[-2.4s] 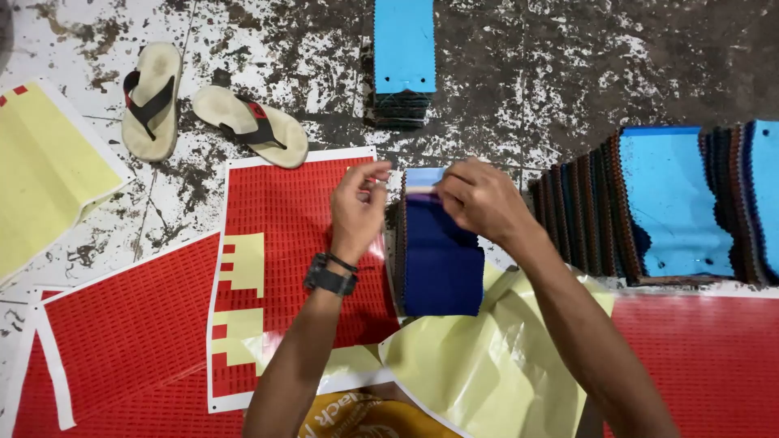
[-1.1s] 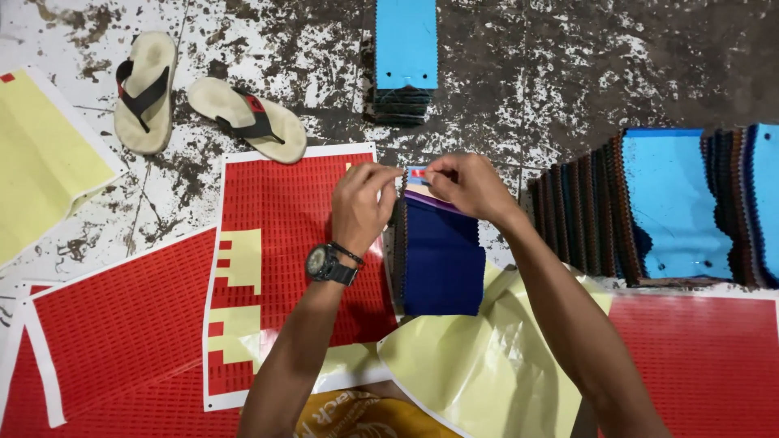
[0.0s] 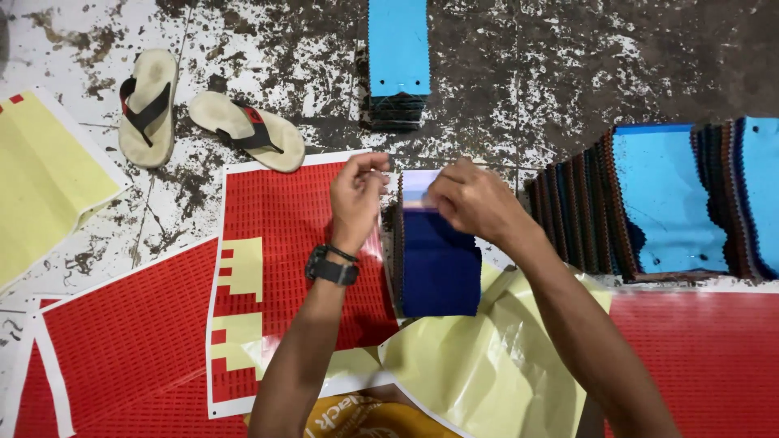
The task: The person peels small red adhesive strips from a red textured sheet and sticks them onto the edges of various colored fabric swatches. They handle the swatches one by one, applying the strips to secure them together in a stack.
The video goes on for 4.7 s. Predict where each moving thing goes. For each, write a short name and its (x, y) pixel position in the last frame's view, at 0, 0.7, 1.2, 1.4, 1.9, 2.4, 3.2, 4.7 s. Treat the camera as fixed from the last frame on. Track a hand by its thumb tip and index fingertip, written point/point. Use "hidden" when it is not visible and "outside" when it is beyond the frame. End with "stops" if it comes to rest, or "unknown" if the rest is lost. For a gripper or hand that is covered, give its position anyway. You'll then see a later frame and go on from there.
creased yellow backing sheet with red stickers: (493, 359) (493, 359) (493, 359) (493, 359) (493, 359) (493, 359) (493, 359) (523, 346)
left hand: (375, 176)/(385, 156) (411, 144)/(413, 137) (383, 184)/(394, 177) (384, 193)/(399, 186) (388, 190)/(408, 185) (379, 192)/(398, 171) (404, 191)/(411, 182) (583, 421)/(603, 407)
right hand: (435, 199)/(436, 203) (419, 203)/(416, 203) (422, 187)/(417, 183) (425, 189)/(420, 186) (429, 190)/(433, 182) (433, 180)/(439, 187) (448, 225)/(442, 216) (600, 423)/(604, 402)

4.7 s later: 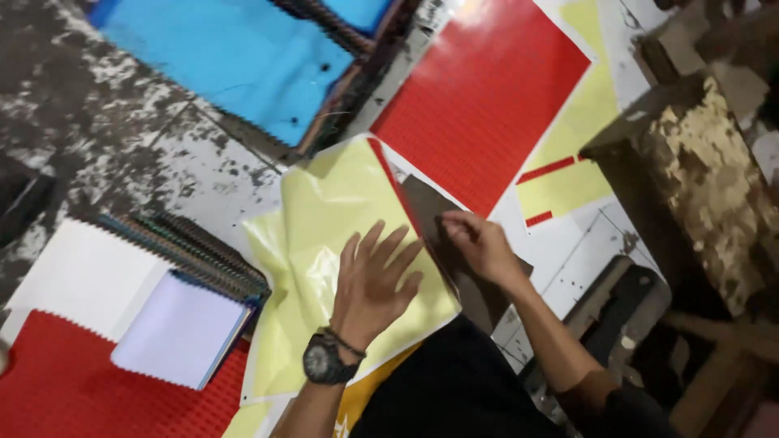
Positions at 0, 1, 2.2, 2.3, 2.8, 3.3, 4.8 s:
creased yellow backing sheet with red stickers: (341, 262) (330, 275) (329, 284) (329, 284) (325, 284) (322, 284) (329, 282)
small red adhesive strip: hidden hidden (360, 231) (355, 231) (349, 233) (345, 229) (330, 235)
small red adhesive strip: hidden hidden (394, 252) (391, 246) (369, 248) (365, 241) hidden
small red adhesive strip: hidden hidden hidden hidden hidden (390, 256) (364, 269)
left hand: (418, 272)/(419, 247) (398, 280)/(386, 243) (382, 261)/(357, 232) (381, 262)/(353, 234) (374, 267)/(346, 236) (381, 266)/(343, 232) (375, 268)/(333, 243)
right hand: (451, 232)/(442, 214) (396, 257)/(406, 249) (406, 255)/(410, 238) (395, 249)/(408, 235) (392, 245)/(399, 241) (396, 268)/(395, 250) (386, 236)/(398, 227)

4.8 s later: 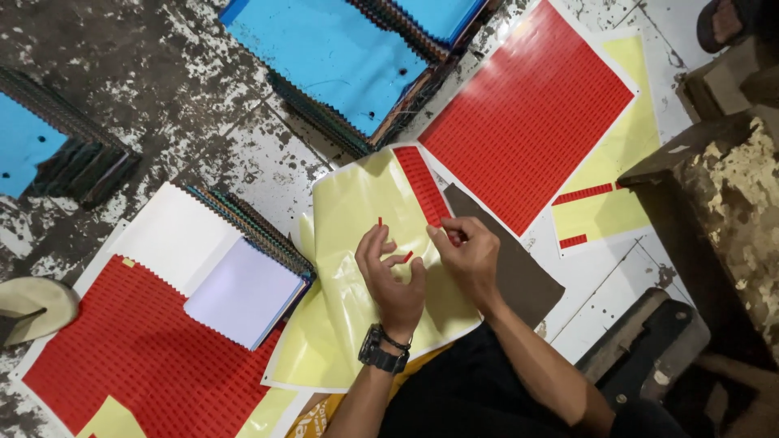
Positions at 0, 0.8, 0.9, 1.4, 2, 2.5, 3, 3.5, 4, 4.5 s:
small red adhesive strip: (380, 221) (369, 213) (369, 214) (322, 229) (241, 267) hidden hidden hidden hidden hidden
small red adhesive strip: hidden (379, 214) (380, 215) (329, 225) (249, 259) (197, 287) (134, 309) (84, 326) (81, 294) hidden
small red adhesive strip: (408, 257) (399, 228) (400, 228) hidden hidden hidden (171, 304) hidden hidden hidden
small red adhesive strip: hidden (411, 238) (411, 240) (357, 249) (292, 274) (233, 295) (193, 305) (137, 331) (139, 303) (138, 247)
left hand: (418, 257)/(383, 229) (372, 239)/(368, 216) (370, 240)/(367, 217) (331, 256)/(313, 228) (258, 301)/(236, 271) (226, 319)/(188, 299) (142, 354)/(122, 328) (80, 381)/(96, 332) (73, 330)/(133, 299) (134, 292)/(120, 277)
right hand: (431, 229)/(442, 223) (403, 299)/(410, 292) (395, 300)/(401, 287) (366, 316)/(366, 310) (326, 356)/(326, 340) (300, 357)/(291, 347) (262, 379)/(267, 376) (212, 345)/(203, 319) (155, 291)/(144, 295) (154, 240)/(149, 241)

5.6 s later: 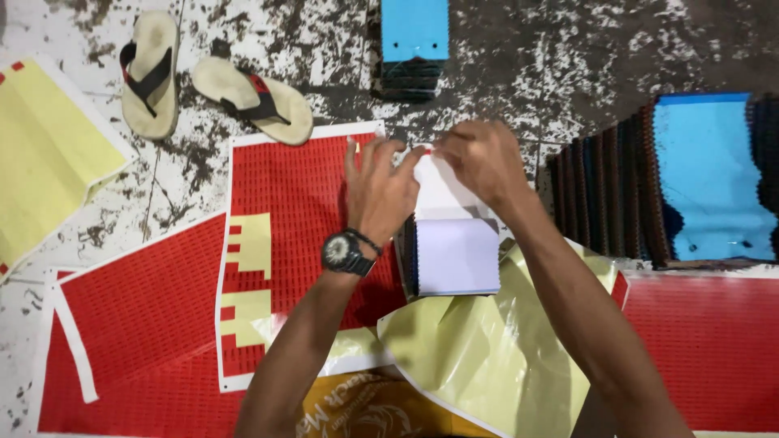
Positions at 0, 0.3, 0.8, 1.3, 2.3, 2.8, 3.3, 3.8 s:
small red adhesive strip: hidden (395, 144) (424, 162) (427, 153) hidden hidden hidden hidden
left hand: (405, 172)/(419, 150) (387, 165)/(394, 130) (401, 168)/(417, 139) (395, 171)/(413, 157) (388, 169)/(396, 132) (403, 170)/(410, 126) (395, 166)/(412, 148) (398, 165)/(423, 159)
right hand: (440, 151)/(442, 152) (440, 159)/(448, 162) (441, 174)/(434, 168) (443, 168)/(438, 165) (450, 178)/(451, 178) (439, 164)/(431, 158) (438, 162)/(433, 163) (438, 169)/(434, 165)

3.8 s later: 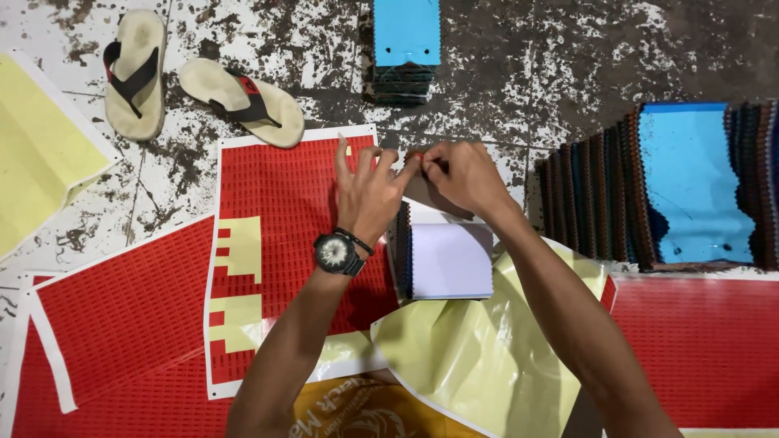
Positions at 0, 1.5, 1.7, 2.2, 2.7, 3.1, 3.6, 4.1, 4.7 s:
left hand: (389, 168)/(413, 162) (392, 163)/(409, 138) (386, 169)/(403, 161) (399, 172)/(417, 167) (399, 178)/(418, 165) (386, 138)/(399, 126) (418, 123)/(425, 118) (383, 126)/(388, 115) (402, 183)/(414, 167)
right hand: (429, 173)/(424, 168) (435, 179)/(429, 177) (433, 168)/(425, 166) (428, 172)/(426, 166) (441, 159)/(447, 164) (429, 201)/(425, 187) (424, 190)/(415, 183) (429, 184)/(421, 182) (435, 171)/(429, 170)

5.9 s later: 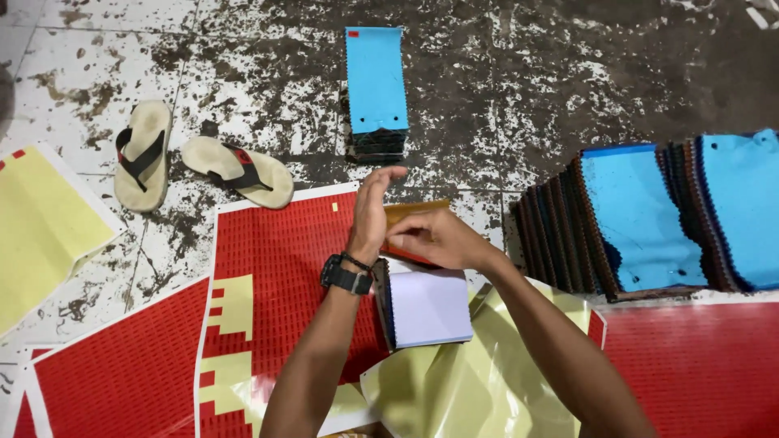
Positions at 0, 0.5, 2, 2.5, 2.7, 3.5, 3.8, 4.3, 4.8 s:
left hand: (383, 176)/(408, 168) (354, 181)/(362, 175) (371, 219)/(377, 197) (379, 214)/(389, 222) (372, 206)/(384, 210) (392, 232)/(388, 212) (385, 198)/(391, 204) (389, 229)/(397, 221) (395, 230)/(401, 218)
right hand: (390, 241)/(383, 237) (407, 226)/(403, 224) (412, 224)/(414, 223) (415, 234)/(406, 213) (421, 229)/(413, 214) (421, 234)/(402, 198) (416, 241)/(409, 205) (453, 288)/(442, 275) (428, 335)/(430, 318)

